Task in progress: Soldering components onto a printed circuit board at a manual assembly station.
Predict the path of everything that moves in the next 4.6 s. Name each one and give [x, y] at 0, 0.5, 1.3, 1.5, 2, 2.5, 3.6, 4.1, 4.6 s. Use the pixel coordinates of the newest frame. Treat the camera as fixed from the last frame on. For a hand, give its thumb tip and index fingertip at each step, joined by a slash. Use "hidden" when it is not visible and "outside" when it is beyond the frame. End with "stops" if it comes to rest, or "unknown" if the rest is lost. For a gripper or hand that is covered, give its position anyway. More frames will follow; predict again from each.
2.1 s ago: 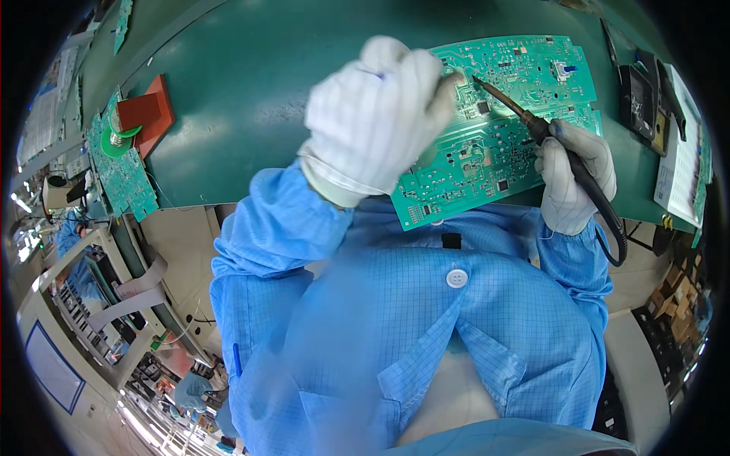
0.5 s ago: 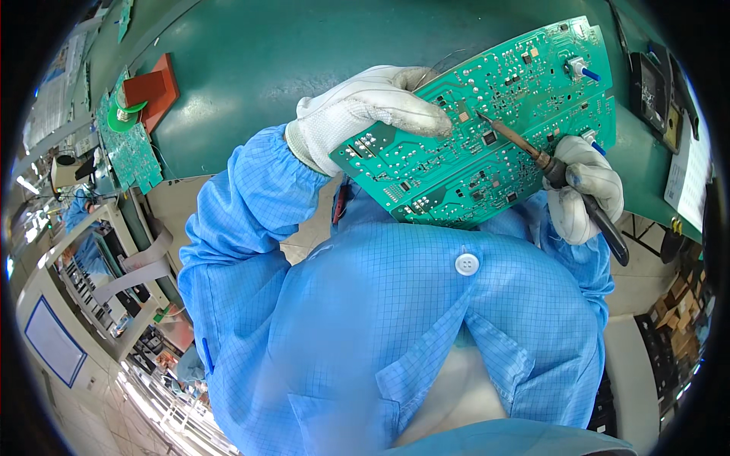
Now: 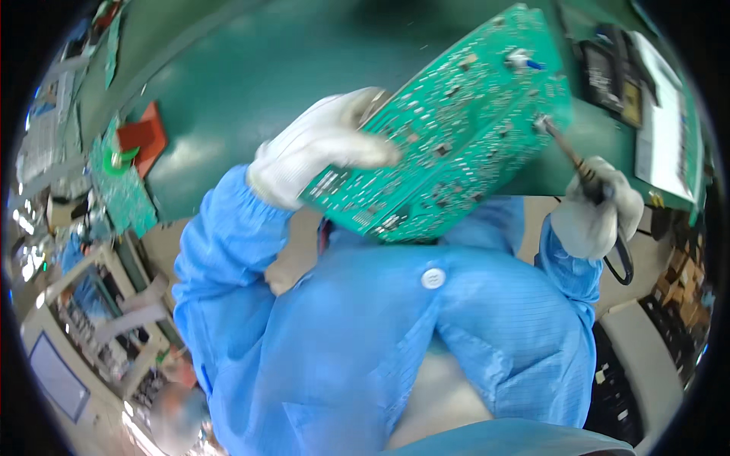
soldering iron: [593, 182] [626, 132] [648, 83] stops
green circuit board with beige back: [428, 114] [477, 160] [435, 182] [427, 179] [436, 180] [493, 99] outside outside outside
green circuit board with beige back: [468, 173] [468, 103] [430, 119] [410, 120] [422, 122] hidden hidden hidden hidden
thin solder wire: [374, 105] [332, 111] [267, 127] [253, 131] [266, 117] hidden [176, 7] [204, 47] [227, 82]
left hand: [390, 157]/[402, 128] [369, 158]/[401, 123] [366, 263]/[359, 208] [252, 162]/[259, 153] [308, 171]/[280, 133] [77, 342]/[56, 317] outside/[210, 3] [212, 51]/[228, 59] [260, 106]/[250, 112]
right hand: [604, 189]/[609, 173] [671, 119]/[674, 113] [535, 139]/[544, 99] [532, 136]/[543, 98] [531, 133]/[542, 96] [659, 213]/[695, 159] unknown

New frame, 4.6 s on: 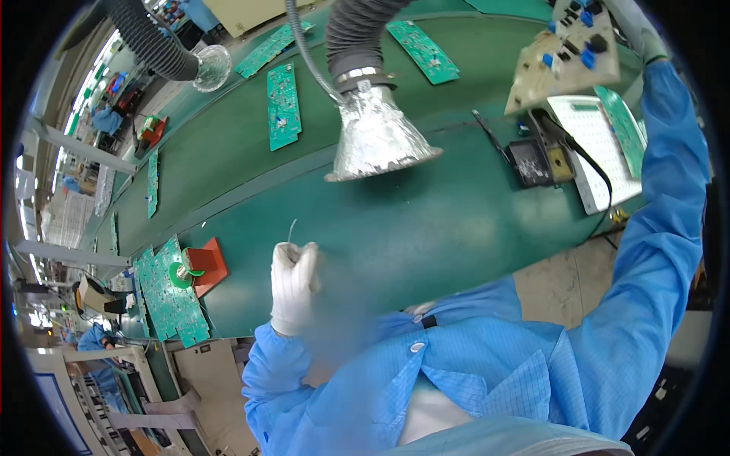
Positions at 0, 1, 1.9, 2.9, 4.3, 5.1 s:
green double circuit board panel: [565, 55] [395, 233] stops
thin solder wire: [291, 233] [280, 243] hidden [444, 216] [462, 237] [460, 233]
left hand: [315, 251]/[306, 255] [320, 266]/[313, 262] [412, 277]/[399, 266] [446, 250]/[425, 234] [434, 246]/[444, 238] [435, 248]/[440, 236]
right hand: outside [589, 103]/[594, 100] [592, 114]/[591, 103] [455, 196]/[445, 184] [434, 200]/[439, 189] [439, 196]/[444, 183]

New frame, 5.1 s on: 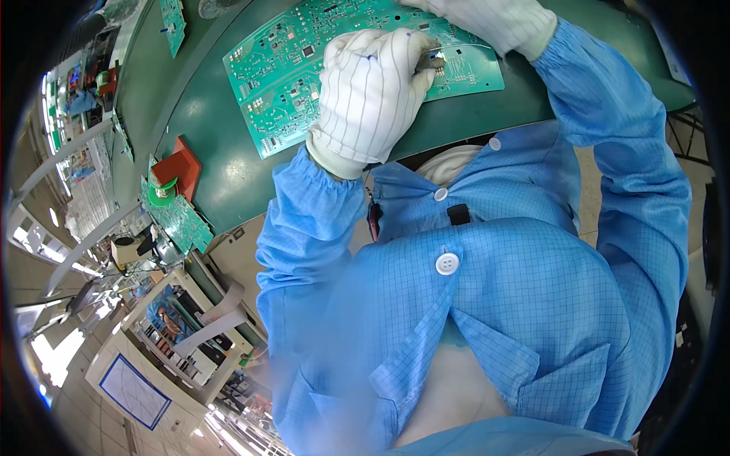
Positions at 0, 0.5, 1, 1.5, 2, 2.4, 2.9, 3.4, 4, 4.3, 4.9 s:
soldering iron: hidden hidden hidden [497, 65] [540, 57] [541, 57] [536, 60] [537, 57] [535, 55] [535, 54] [535, 70]
green double circuit board panel: [359, 66] [375, 85] stops
thin solder wire: [462, 44] [376, 115] [361, 59] outside outside outside outside outside outside outside outside
rotary encoder with blue shaft: [433, 59] [464, 90] stops
left hand: [426, 71]/[426, 51] [393, 132]/[357, 119] [229, 102]/[234, 100] [300, 0]/[284, 9] outside outside outside outside [388, 2]/outside [413, 7]/[378, 6] [355, 11]/[344, 15]

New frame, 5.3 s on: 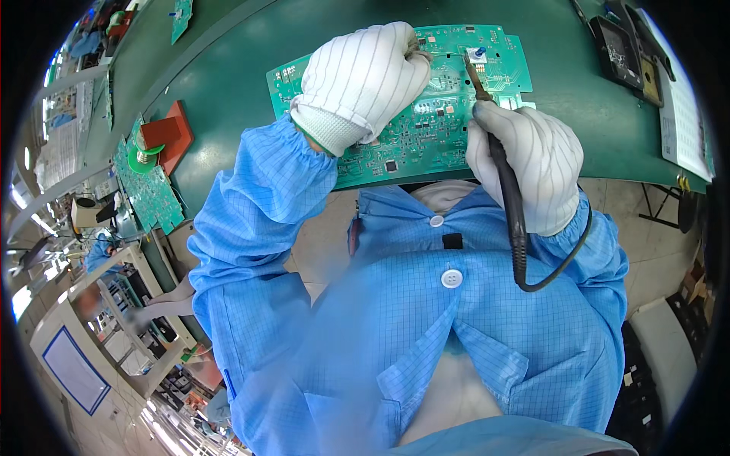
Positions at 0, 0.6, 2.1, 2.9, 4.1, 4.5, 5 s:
soldering iron: [497, 148] [489, 143] [510, 163] [563, 124] [551, 110] [551, 109] [544, 114]
thin solder wire: [440, 54] [444, 57] [463, 26] [431, 76] [438, 75] stops
left hand: [411, 58]/[396, 53] [419, 64]/[407, 54] [480, 49]/[421, 39] [405, 80]/[386, 77] [411, 77]/[406, 65] [416, 72]/[412, 61] [412, 71]/[412, 63]
right hand: [485, 124]/[486, 113] [478, 121]/[480, 108] [495, 136]/[497, 124] [543, 107]/[552, 97] [548, 130]/[548, 115] [547, 131]/[546, 116] [543, 140]/[546, 124]

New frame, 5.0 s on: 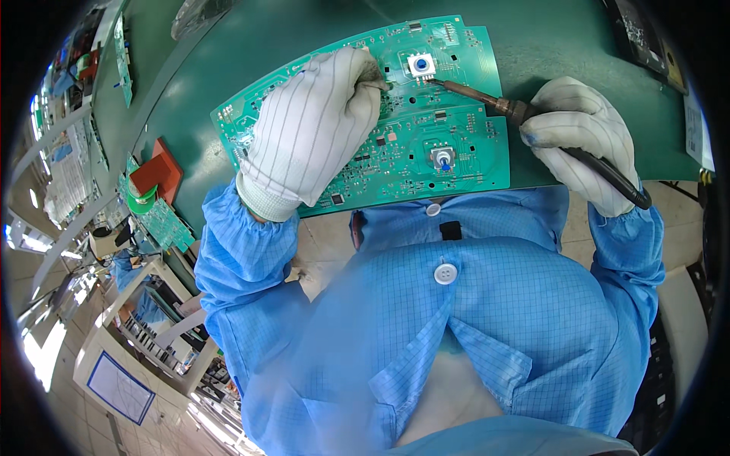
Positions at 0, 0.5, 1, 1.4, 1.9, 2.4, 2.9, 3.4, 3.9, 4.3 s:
soldering iron: [536, 121] [533, 124] [531, 129] [527, 127] [525, 128] [533, 130] [578, 103] [548, 170] [532, 172] [530, 172]
green double circuit board panel: [363, 116] [363, 116] [363, 116] [363, 116] [363, 116] [363, 116] [356, 75] [356, 66] stops
thin solder wire: [401, 83] [405, 81] [407, 82] [406, 80] [409, 79] [415, 74] [379, 13] [435, 58] [450, 72] [451, 72]
left hand: [368, 86]/[367, 75] [372, 85]/[368, 76] [376, 85]/[367, 74] [377, 84]/[372, 72] [386, 84]/[374, 71] [391, 78]/[373, 70] [346, 33]/[337, 28] [396, 48]/[390, 32] [419, 56]/[402, 46] [421, 60]/[407, 48]
right hand: [535, 151]/[536, 137] [533, 155]/[519, 135] [530, 156]/[520, 139] [531, 153]/[513, 139] [530, 150]/[509, 141] [537, 154]/[519, 140] [560, 132]/[567, 105] [531, 163]/[544, 157] [518, 164]/[528, 165] [517, 164]/[529, 161]

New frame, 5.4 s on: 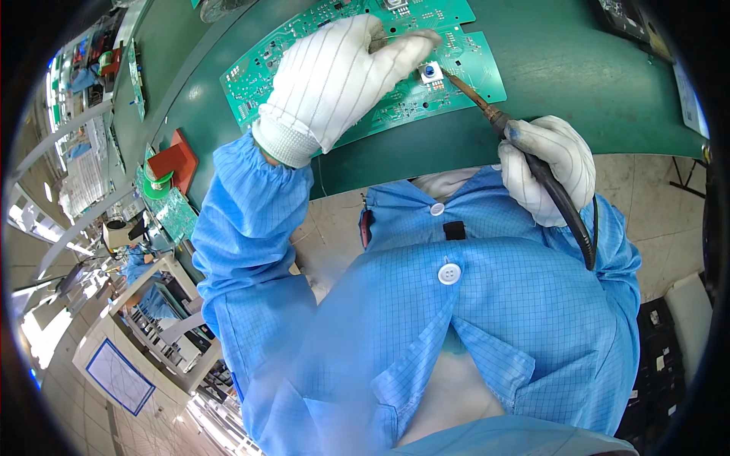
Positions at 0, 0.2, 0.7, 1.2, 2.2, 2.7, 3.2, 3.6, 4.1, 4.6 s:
soldering iron: [522, 146] [522, 147] [532, 148] [537, 151] [444, 189] [443, 187] [447, 185] [446, 189] [432, 190] [439, 193]
thin solder wire: [405, 36] [409, 40] [410, 48] [416, 53] [399, 84] [404, 86] [405, 87] [406, 87] [406, 28] [413, 39]
left hand: [386, 62]/[409, 44] [408, 69]/[395, 55] [446, 85]/[380, 62] [430, 72]/[383, 70] [375, 91]/[355, 92] [379, 91]/[357, 89] [374, 93]/[366, 86] [382, 94]/[369, 82] [411, 58]/[381, 50] [435, 63]/[369, 60]
right hand: [509, 141]/[513, 131] [510, 142]/[514, 132] [517, 143]/[524, 134] [521, 143]/[527, 131] [432, 175]/[422, 148] [439, 170]/[420, 143] [445, 171]/[425, 141] [443, 173]/[425, 145] [433, 163]/[412, 154] [440, 166]/[422, 159]

